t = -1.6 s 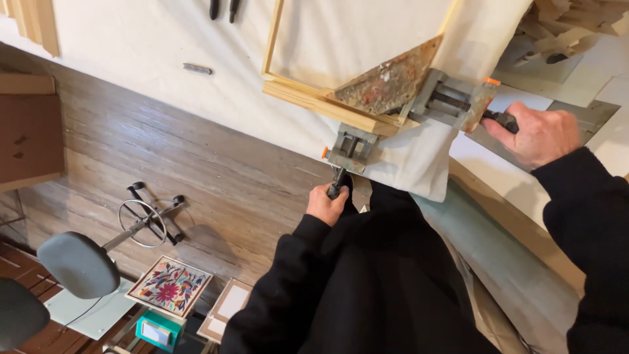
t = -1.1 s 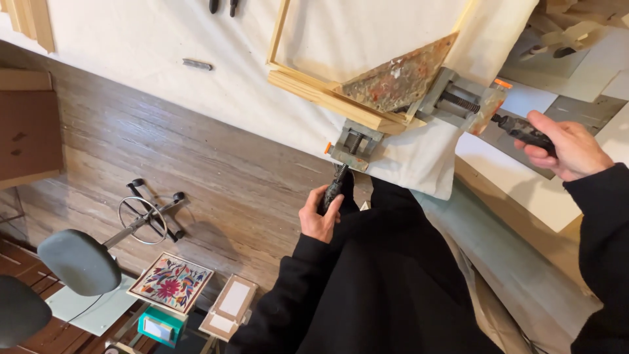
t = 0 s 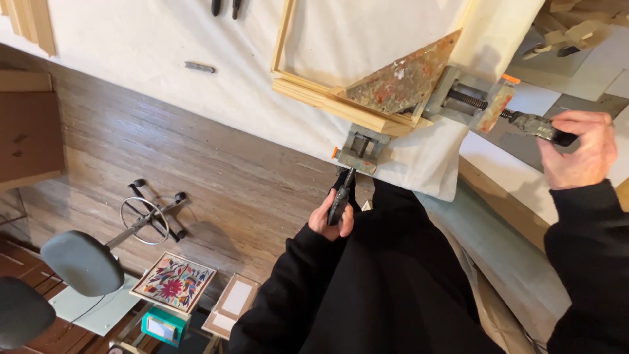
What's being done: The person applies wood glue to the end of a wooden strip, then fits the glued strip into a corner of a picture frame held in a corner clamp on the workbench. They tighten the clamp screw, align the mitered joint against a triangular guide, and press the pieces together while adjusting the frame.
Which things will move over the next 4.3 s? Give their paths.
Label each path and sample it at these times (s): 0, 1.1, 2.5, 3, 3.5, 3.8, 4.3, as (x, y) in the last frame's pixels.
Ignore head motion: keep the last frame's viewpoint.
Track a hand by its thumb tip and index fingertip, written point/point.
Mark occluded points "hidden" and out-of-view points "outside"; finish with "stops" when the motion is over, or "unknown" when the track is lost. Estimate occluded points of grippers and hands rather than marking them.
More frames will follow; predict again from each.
light wooden picture frame: (371, 34) (371, 34) outside outside (329, 10) outside outside
paint-stained triangular guide: (408, 81) (408, 81) (408, 81) (408, 81) (408, 81) (408, 81) (333, 1)
dark clamp screw handle: (339, 204) (313, 193) stops
paint-crusted clamp screw handle: (543, 129) (504, 113) stops
left hand: (328, 191)/(349, 208) (393, 118)/(355, 43) outside unknown
right hand: (538, 133)/(564, 136) (546, 123)/(581, 97) (395, 70)/(422, 52) (182, 61)/(208, 37) (180, 36)/(192, 17) (255, 88)/(262, 78) outside

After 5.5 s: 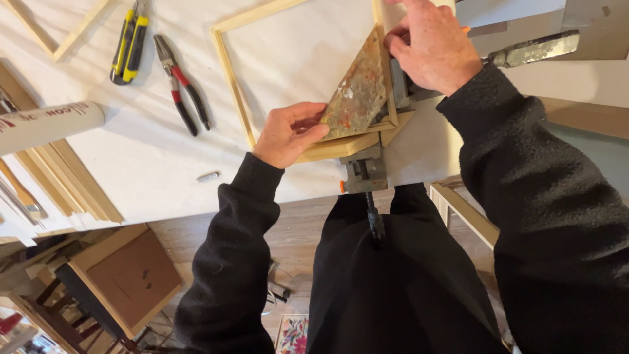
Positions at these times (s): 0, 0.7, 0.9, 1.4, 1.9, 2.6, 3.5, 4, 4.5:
light wooden picture frame: (310, 77) (304, 79) (298, 81) (299, 78) (287, 82) (275, 78) stops
paint-stained triangular guide: (361, 93) (362, 112) (355, 118) (355, 116) (347, 100) stops
dark clamp screw handle: (375, 226) (375, 226) (375, 226) (375, 226) (375, 226) (365, 230) stops
left hand: (326, 129)/(328, 109) (287, 164)/(296, 142) (287, 163)/(297, 145) (286, 164)/(296, 145) (293, 175)/(306, 157) (322, 172)/(335, 157) (323, 168)/(333, 159) (327, 167)/(334, 158) (331, 168)/(334, 158)
right hand: (393, 39)/(393, 13) (363, 149)/(318, 119) (360, 149)/(320, 124) (359, 148)/(319, 124) (397, 191)/(402, 180) (356, 242)/(378, 226) (366, 234)/(364, 227) (375, 226)/(355, 229) (372, 226)/(346, 223)

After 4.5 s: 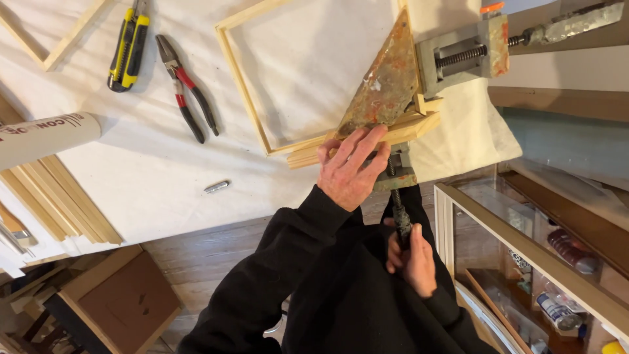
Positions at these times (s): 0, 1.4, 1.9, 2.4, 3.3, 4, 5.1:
light wooden picture frame: (322, 59) (338, 47) (340, 47) (335, 62) stops
left hand: (381, 160)/(387, 148) (427, 142)/(436, 107) (423, 141)/(434, 108) (427, 141)/(435, 109) (425, 138)/(431, 113) (426, 138)/(431, 111) (429, 138)/(435, 117)
right hand: (416, 224)/(384, 221) outside unknown

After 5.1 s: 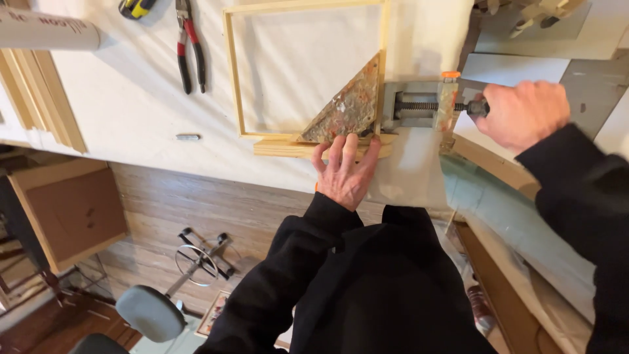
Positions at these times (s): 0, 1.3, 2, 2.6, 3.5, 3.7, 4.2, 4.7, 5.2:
light wooden picture frame: (310, 71) (310, 71) (325, 66) (330, 71) (331, 67) (328, 66) (325, 65) (332, 69) (324, 85)
short mitered wooden strip: (319, 149) (338, 147) (329, 148) (331, 149) (323, 147) (323, 147) (325, 149) (328, 153) (323, 161)
dark clamp screw handle: hidden (358, 232) (358, 232) (358, 232) (358, 232) (358, 232) (358, 232) (358, 232) (368, 254)
left hand: (370, 157)/(377, 140) (320, 160)/(331, 141) (282, 134)/(299, 130) (287, 134)/(301, 130) (285, 131)/(300, 130) (285, 131)/(298, 129) (285, 128)/(302, 128) (284, 133)/(297, 132) (283, 149)/(293, 146)
right hand: (477, 114)/(497, 100) (336, 207)/(374, 201) (338, 166)/(376, 147) (342, 168)/(379, 149) (394, 133)/(399, 141) (393, 131)/(396, 139) (403, 147)/(402, 146) (427, 195)/(416, 194) (351, 253)/(374, 247)

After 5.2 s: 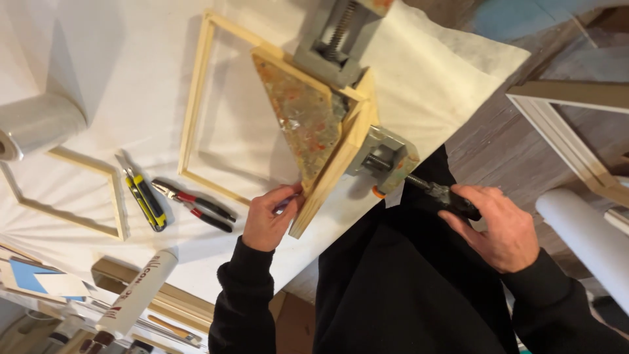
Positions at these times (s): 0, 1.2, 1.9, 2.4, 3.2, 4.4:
light wooden picture frame: (263, 126) (248, 118) (260, 94) (271, 95) (271, 90) (273, 99)
short mitered wooden strip: (334, 169) (321, 162) (329, 157) (334, 136) (334, 139) (336, 151)
dark clamp screw handle: (454, 202) (428, 192) (465, 181) (465, 181) (465, 181) (452, 187)
left hand: (296, 200)/(301, 187) (283, 189)/(289, 173) (318, 197)/(297, 169) (323, 192)/(307, 160) (295, 178)/(298, 163) (300, 176)/(309, 160)
right hand: (445, 213)/(458, 185) (437, 177)/(438, 204) (378, 89)/(381, 62) (399, 60)/(394, 47) (459, 93)/(458, 95) (456, 182)/(442, 198)

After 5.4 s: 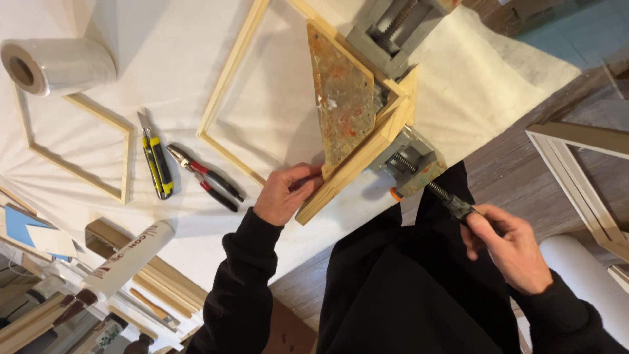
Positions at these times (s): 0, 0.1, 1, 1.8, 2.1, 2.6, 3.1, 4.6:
right hand: (475, 220)/(458, 224) (460, 224)/(467, 206) (390, 107)/(424, 83) (406, 93)/(424, 94) (421, 94)/(422, 91) (397, 143)/(431, 111) (392, 177)/(364, 155) (481, 203)/(457, 212)

